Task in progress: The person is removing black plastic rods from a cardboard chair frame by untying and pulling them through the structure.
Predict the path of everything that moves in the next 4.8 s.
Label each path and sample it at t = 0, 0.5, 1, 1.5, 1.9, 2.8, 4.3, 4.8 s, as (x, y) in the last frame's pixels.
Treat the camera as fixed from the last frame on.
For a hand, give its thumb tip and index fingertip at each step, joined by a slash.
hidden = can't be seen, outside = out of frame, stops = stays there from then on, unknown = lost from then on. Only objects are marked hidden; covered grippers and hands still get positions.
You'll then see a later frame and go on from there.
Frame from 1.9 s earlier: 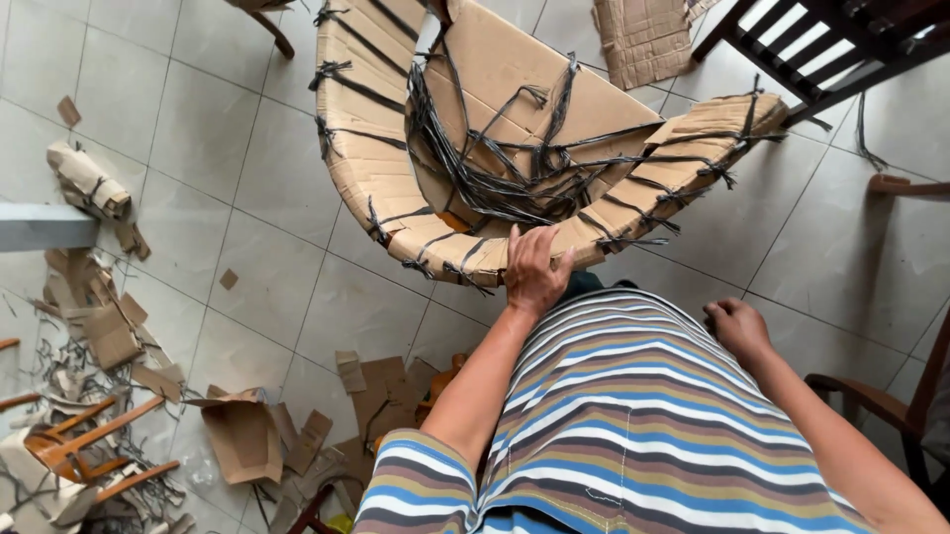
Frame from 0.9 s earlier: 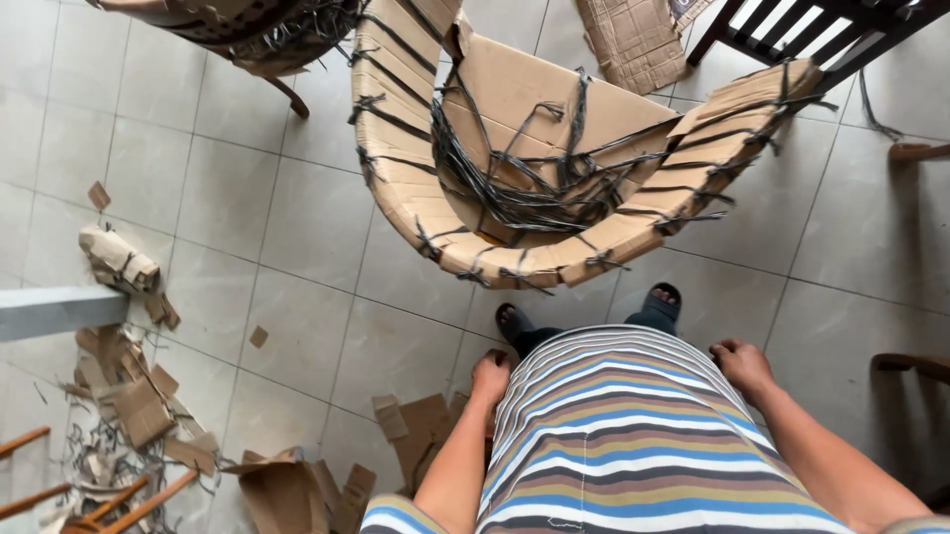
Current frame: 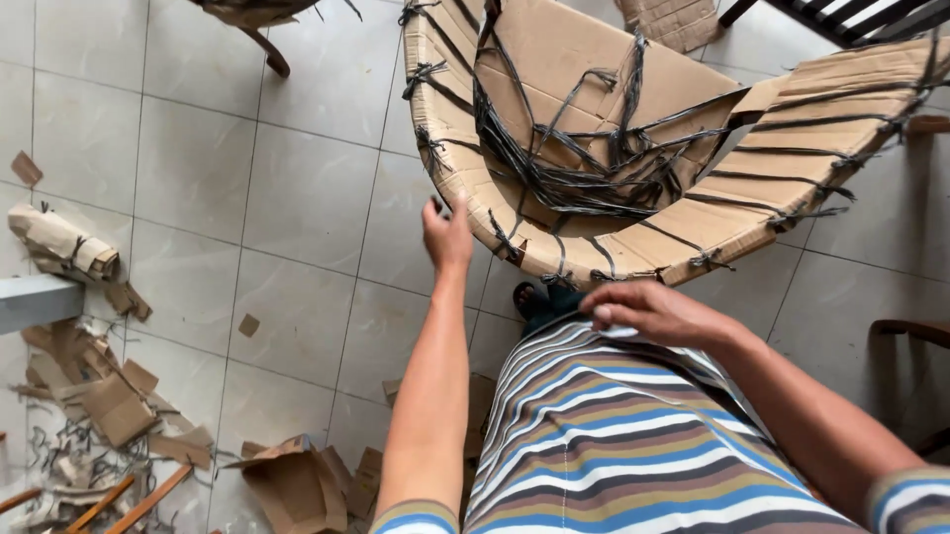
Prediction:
short black plastic string: hidden hidden hidden (580, 128) (612, 109) (507, 212) (506, 215) (525, 172)
left hand: (464, 198)/(436, 199) (466, 183)/(429, 184) (467, 178)/(432, 180) (470, 179)/(436, 182) (466, 183)/(441, 190) (372, 129)/(384, 143) (443, 227)/(449, 259) (451, 223)/(455, 230)
right hand: (599, 313)/(577, 312) (564, 179)/(559, 165) (550, 158)/(545, 153) (585, 130)/(589, 131) (621, 125)/(623, 127) (616, 250)/(608, 250) (535, 198)/(534, 208) (528, 168)/(527, 171)

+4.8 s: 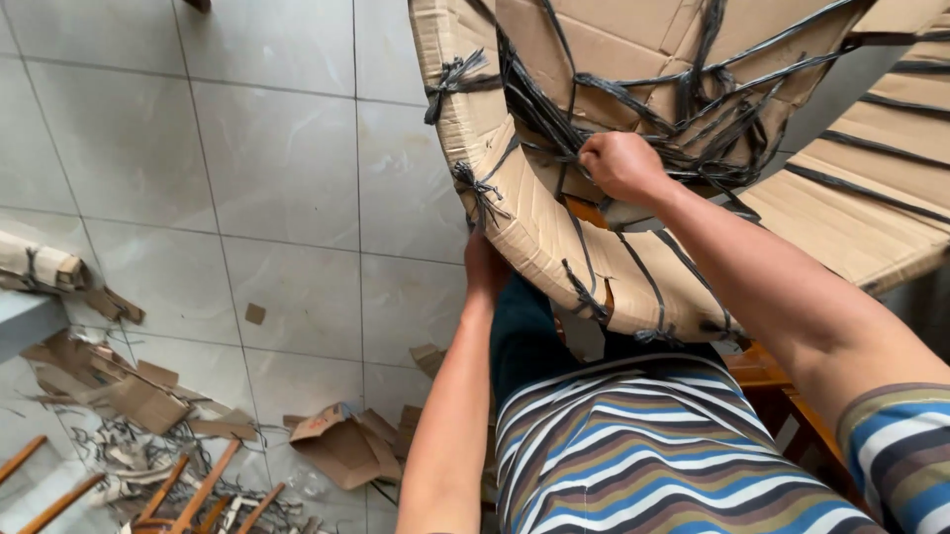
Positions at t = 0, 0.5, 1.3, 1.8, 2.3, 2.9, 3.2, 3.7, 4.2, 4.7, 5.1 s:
short black plastic string: (579, 160) (575, 176) (567, 211) (551, 275) (536, 290) (549, 287) (531, 284) (511, 268) (535, 263) (539, 258) (513, 264)
left hand: (490, 238)/(493, 242) (511, 232)/(513, 242) (441, 303)/(447, 319) (514, 279)/(522, 287) (527, 293)/(544, 286) (535, 289)/(538, 293) (539, 293)/(545, 301) (525, 271)/(534, 285) (518, 258)/(519, 250) (515, 253)/(519, 256) (511, 253)/(518, 260)
right hand: (583, 156)/(579, 156) (536, 168)/(532, 173) (639, 188)/(635, 207) (557, 293)/(561, 294) (527, 330)/(530, 334) (604, 300)/(593, 296) (554, 276)/(540, 254) (537, 251)/(539, 255) (556, 253)/(558, 263) (586, 245)/(581, 222) (528, 284)/(518, 259)

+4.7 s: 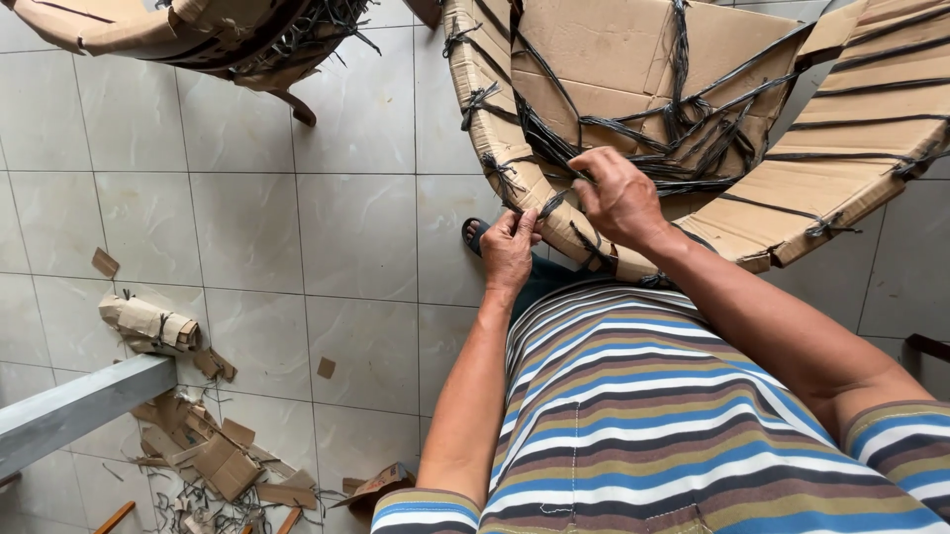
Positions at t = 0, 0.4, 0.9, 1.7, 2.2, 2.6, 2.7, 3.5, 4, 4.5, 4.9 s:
short black plastic string: (549, 206) (530, 214) (527, 219) (532, 217) (540, 220) (539, 220) (544, 217) (552, 203) (545, 205) (534, 208) (535, 203)
left hand: (532, 210)/(537, 215) (529, 208)/(536, 217) (517, 195)/(523, 219) (516, 230)/(518, 224) (541, 232)/(531, 243) (524, 242)/(519, 255) (524, 240)/(526, 250) (557, 216)/(550, 203) (549, 207)/(551, 207) (534, 199)/(535, 202) (540, 224)/(518, 197)
right hand: (580, 184)/(574, 167) (542, 223)/(531, 203) (528, 223)/(531, 216) (540, 222)/(539, 225) (539, 223)/(540, 221) (554, 199)/(561, 200) (565, 195)/(571, 198) (565, 203)/(570, 210) (545, 199)/(537, 192) (540, 216)/(538, 208) (546, 207)/(545, 202)

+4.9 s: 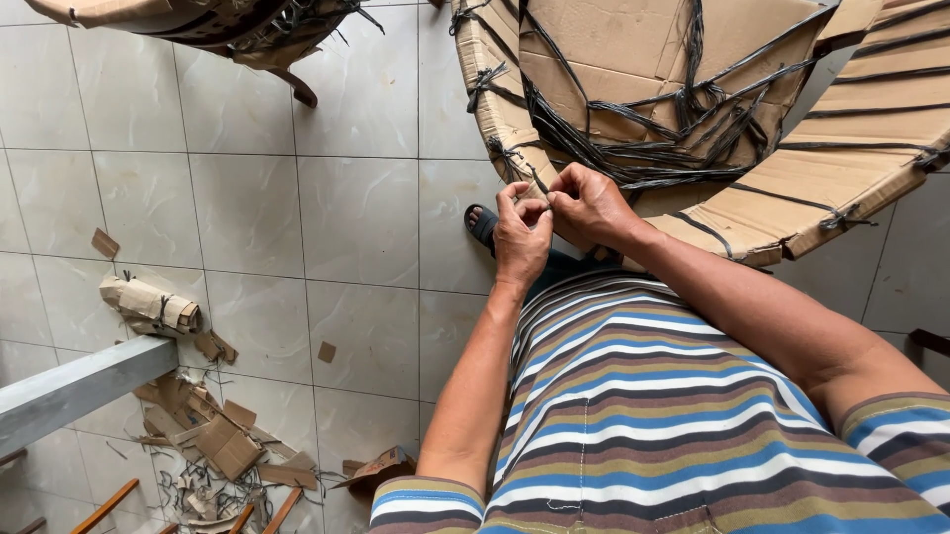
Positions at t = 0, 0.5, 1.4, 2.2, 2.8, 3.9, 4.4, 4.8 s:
short black plastic string: (542, 193) (540, 206) (541, 204) (541, 206) (545, 207) (551, 210) stops
left hand: (547, 214)/(525, 186) (540, 215)/(524, 188) (540, 213)/(526, 189) (538, 210)/(539, 207) (544, 211)/(541, 210) (539, 230)/(539, 234) (546, 232)/(542, 233) (552, 211)/(540, 209)

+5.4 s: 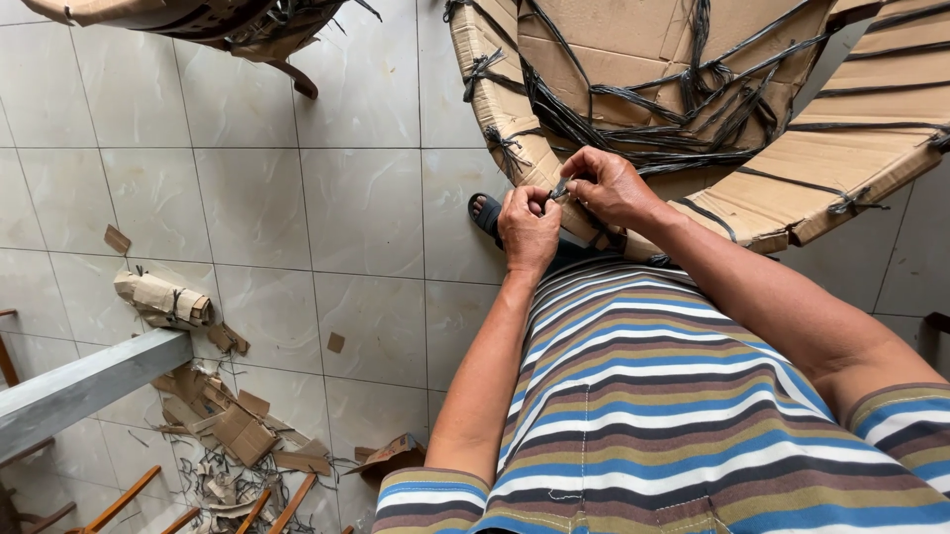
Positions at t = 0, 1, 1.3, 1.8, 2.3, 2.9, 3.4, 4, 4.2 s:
left hand: (550, 203)/(544, 200) (556, 201)/(547, 187) (552, 211)/(541, 214) (556, 202)/(553, 196) (554, 206)/(550, 200) (561, 211)/(547, 221) (554, 209)/(546, 214) (552, 213)/(546, 219) (537, 226)/(526, 227)
right hand: (572, 185)/(562, 174) (572, 182)/(565, 173) (562, 191)/(559, 182) (563, 192)/(562, 187) (567, 186)/(570, 185) (569, 192)/(568, 189) (571, 187)/(569, 185) (570, 185)/(570, 184) (590, 180)/(586, 161)

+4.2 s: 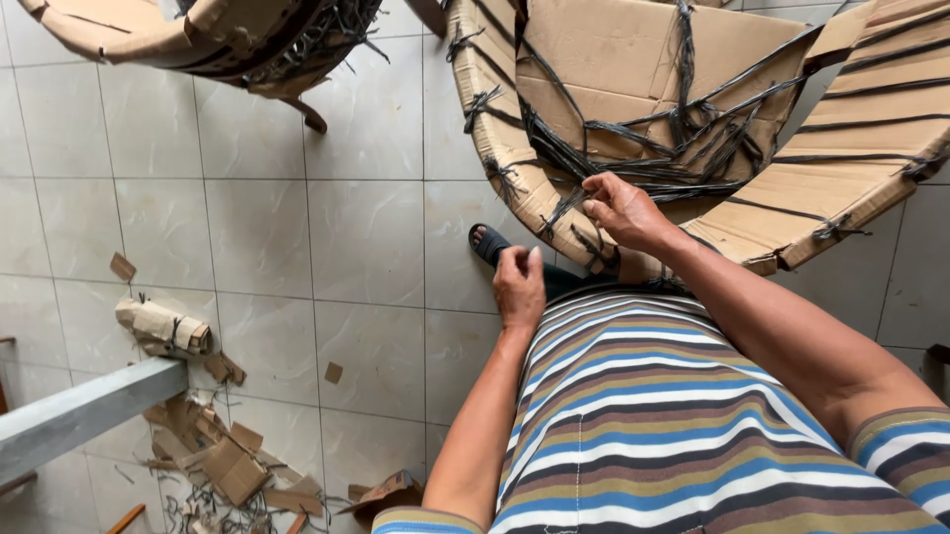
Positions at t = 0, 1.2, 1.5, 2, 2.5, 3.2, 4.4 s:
long black plastic string: hidden hidden hidden (619, 183) (629, 158) (694, 115) (677, 201)
left hand: (535, 251)/(525, 252) (518, 178)/(474, 166) (517, 181)/(475, 170) (518, 174)/(478, 165) (522, 177)/(481, 167) (524, 174)/(478, 165) (487, 144)/(499, 152)
right hand: (586, 208)/(582, 190) (621, 190)/(614, 191) (625, 191)/(621, 191) (619, 191)/(623, 184) (622, 166)/(626, 166) (706, 124)/(685, 139) (834, 218)/(813, 242)

